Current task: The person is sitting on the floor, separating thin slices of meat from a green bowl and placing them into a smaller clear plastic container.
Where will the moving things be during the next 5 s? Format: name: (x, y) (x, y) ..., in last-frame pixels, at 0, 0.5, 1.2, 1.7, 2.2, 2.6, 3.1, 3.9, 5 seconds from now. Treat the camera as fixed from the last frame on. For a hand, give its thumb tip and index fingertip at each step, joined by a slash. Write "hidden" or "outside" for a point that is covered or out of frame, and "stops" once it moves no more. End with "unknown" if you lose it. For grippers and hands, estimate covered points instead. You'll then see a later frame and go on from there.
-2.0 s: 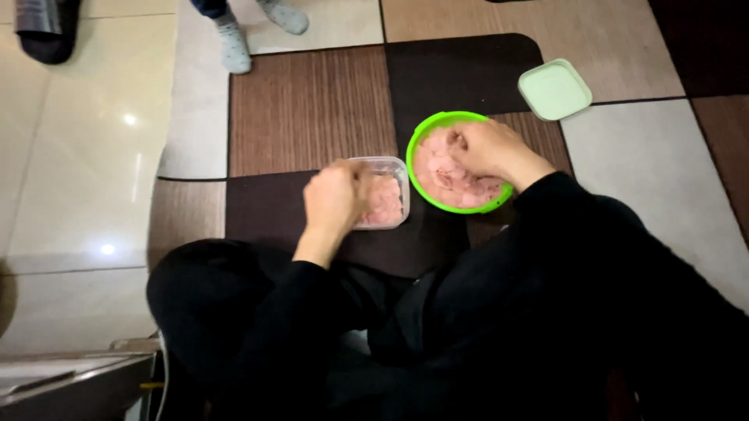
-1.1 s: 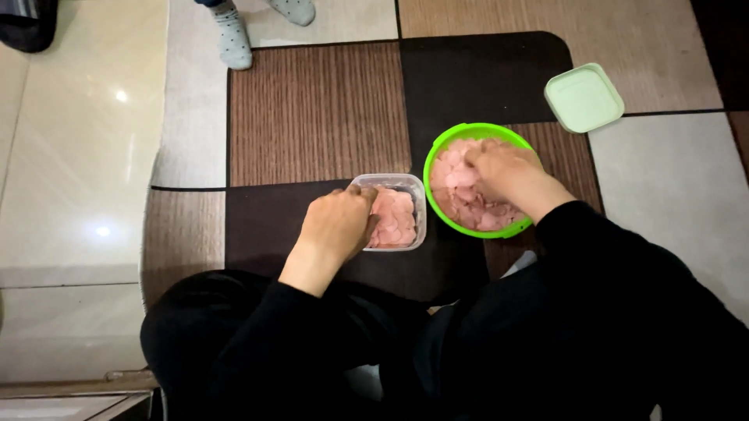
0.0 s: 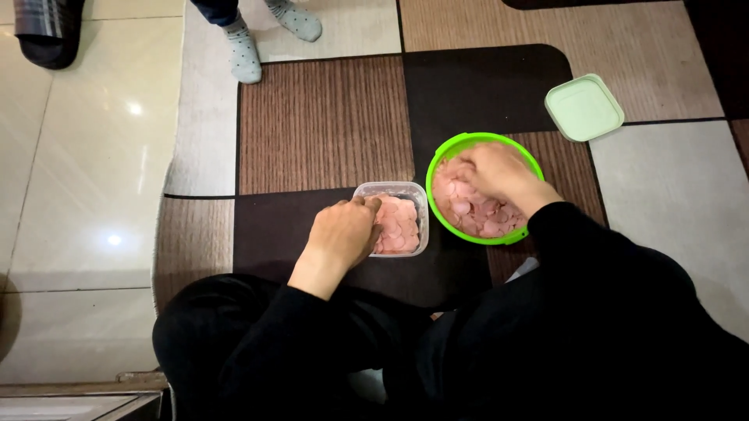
handful of pink meat slices: hidden (485, 160) (417, 199) (416, 199) (403, 214) (407, 202) (407, 202) (417, 189) (414, 189)
left hand: (372, 227)/(372, 205) (374, 227)/(372, 202) (394, 208)/(394, 191) (378, 207)/(383, 198) (386, 211)/(387, 201) (374, 196)/(375, 192) (390, 209)/(389, 201) (400, 212)/(400, 203) (409, 219)/(404, 199)
right hand: (463, 172)/(464, 167) (491, 160)/(487, 156) (423, 193)/(411, 195) (422, 185)/(413, 187) (405, 211)/(396, 207) (416, 192)/(404, 188) (411, 193)/(401, 186) (425, 180)/(413, 177) (418, 180)/(411, 183)

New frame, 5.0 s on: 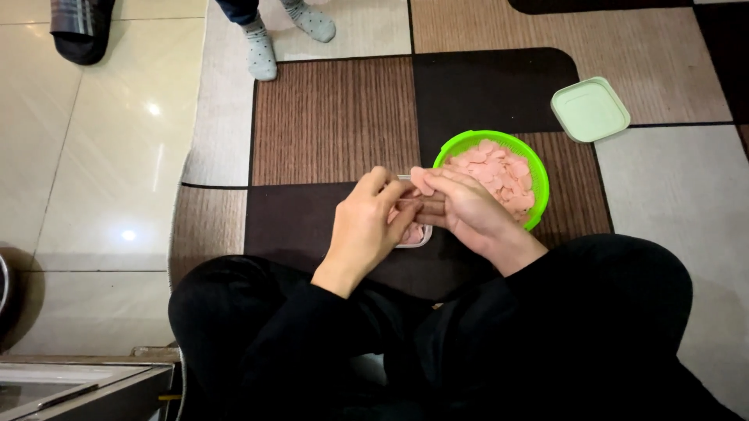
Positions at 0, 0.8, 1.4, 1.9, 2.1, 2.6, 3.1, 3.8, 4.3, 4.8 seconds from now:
handful of pink meat slices: (421, 182) (421, 180) (410, 185) (403, 186) (407, 189) (411, 196) (413, 199) (412, 199) (414, 200) (433, 191)
left hand: (415, 210)/(411, 190) (391, 191)/(392, 187) (391, 185)/(391, 188) (386, 183)/(390, 189) (389, 187)/(391, 178) (394, 193)/(392, 184) (398, 190)/(400, 190) (392, 187)/(398, 183) (394, 186)/(398, 183) (379, 183)/(382, 180)
right hand: (425, 173)/(418, 176) (427, 171)/(421, 177) (414, 183)/(404, 177) (408, 189)/(400, 185) (403, 196)/(399, 187) (408, 188)/(402, 187) (412, 180)/(405, 193) (412, 186)/(402, 191) (412, 182)/(404, 187) (414, 192)/(414, 189)

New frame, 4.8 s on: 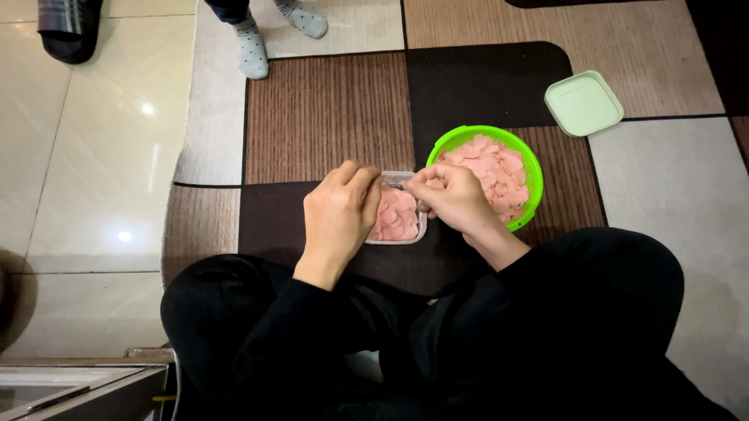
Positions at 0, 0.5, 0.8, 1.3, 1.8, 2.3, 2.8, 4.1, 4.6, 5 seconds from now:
handful of pink meat slices: (431, 187) (414, 188) (411, 186) (412, 184) (405, 179) (413, 180) (407, 185) (412, 218) (413, 221) (439, 203)
left hand: (375, 180)/(378, 176) (374, 182)/(379, 174) (377, 183)/(381, 173) (386, 186)/(388, 178) (401, 197)/(402, 194) (375, 180)/(378, 174) (406, 202)/(403, 193) (403, 222)/(405, 210) (410, 242)/(407, 238) (380, 219)/(386, 208)
right hand: (412, 188)/(412, 185) (427, 169)/(411, 162) (422, 174)/(410, 163) (421, 176)/(410, 160) (418, 181)/(406, 162) (421, 173)/(414, 160) (416, 179)/(405, 162) (413, 207)/(406, 206) (420, 208)/(419, 209) (445, 190)/(442, 188)

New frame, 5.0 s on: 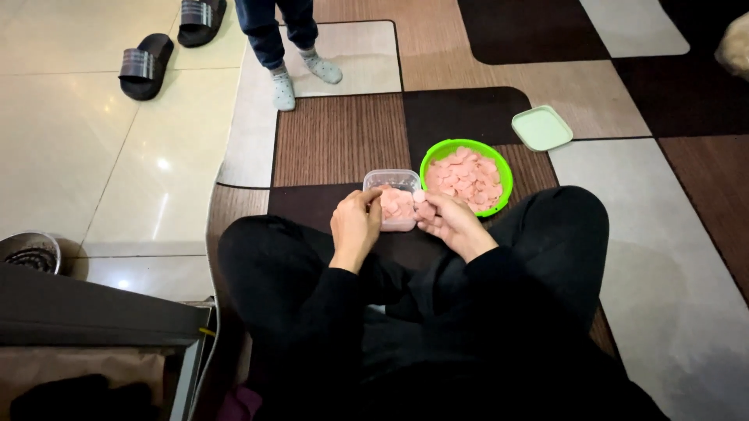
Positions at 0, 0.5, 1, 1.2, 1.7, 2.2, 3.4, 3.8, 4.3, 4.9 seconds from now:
small clear plastic container: (392, 200) (392, 200) (392, 200) (392, 200) (392, 200) (392, 209) (397, 242) (383, 187) (376, 190) (376, 190)
handful of pink meat slices: (423, 205) (417, 196) (450, 162) (442, 171) (422, 193) (432, 202) (412, 204) (446, 168) (414, 189) (403, 189)
left hand: (377, 202)/(381, 196) (412, 192)/(407, 185) (364, 151)/(364, 148) (295, 127)/(297, 137) (387, 194)/(391, 190) (388, 229)/(389, 231) (370, 246)/(364, 241) (356, 194)/(346, 188) (382, 190)/(381, 178) (393, 196)/(391, 183)
right hand: (426, 193)/(425, 194) (415, 184)/(410, 182) (452, 149)/(449, 139) (517, 124)/(519, 118) (427, 192)/(424, 179) (436, 199)/(439, 188) (419, 205)/(416, 188) (451, 167)/(447, 153) (418, 183)/(415, 176) (411, 180)/(403, 177)

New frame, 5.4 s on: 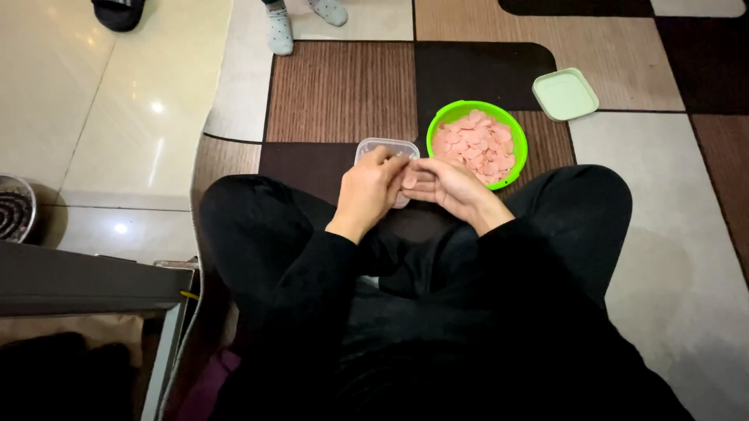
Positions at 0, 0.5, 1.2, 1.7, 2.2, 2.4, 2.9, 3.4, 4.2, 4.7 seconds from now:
left hand: (398, 169)/(399, 152) (396, 170)/(399, 158) (409, 179)/(405, 174) (407, 180)/(402, 177) (395, 169)/(396, 162) (401, 175)/(403, 168) (399, 170)/(396, 166) (404, 174)/(403, 162) (403, 172)/(405, 160) (406, 182)/(406, 176)
right hand: (421, 158)/(413, 156) (423, 155)/(414, 153) (415, 164)/(412, 157) (417, 163)/(414, 155) (414, 171)/(410, 154) (414, 182)/(408, 158) (425, 168)/(419, 154) (419, 172)/(410, 154) (421, 167)/(412, 154) (416, 172)/(408, 156)

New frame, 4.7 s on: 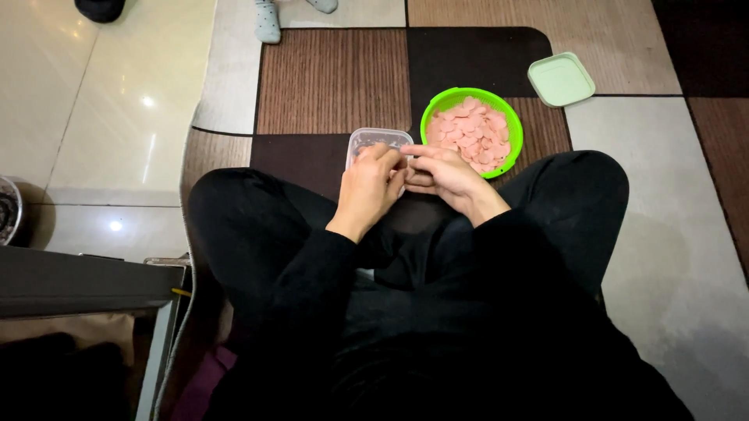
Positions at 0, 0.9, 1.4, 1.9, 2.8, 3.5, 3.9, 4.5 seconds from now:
left hand: (402, 175)/(402, 168) (383, 156)/(386, 153) (398, 169)/(401, 163) (399, 167)/(396, 164) (388, 158)/(388, 154) (388, 157)/(388, 154) (369, 152)/(362, 135) (363, 151)/(350, 149)
right hand: (412, 164)/(403, 148) (425, 154)/(419, 141) (413, 166)/(402, 151) (408, 157)/(408, 163) (422, 144)/(413, 146) (432, 141)/(430, 142) (456, 119)/(454, 113) (475, 150)/(470, 135)

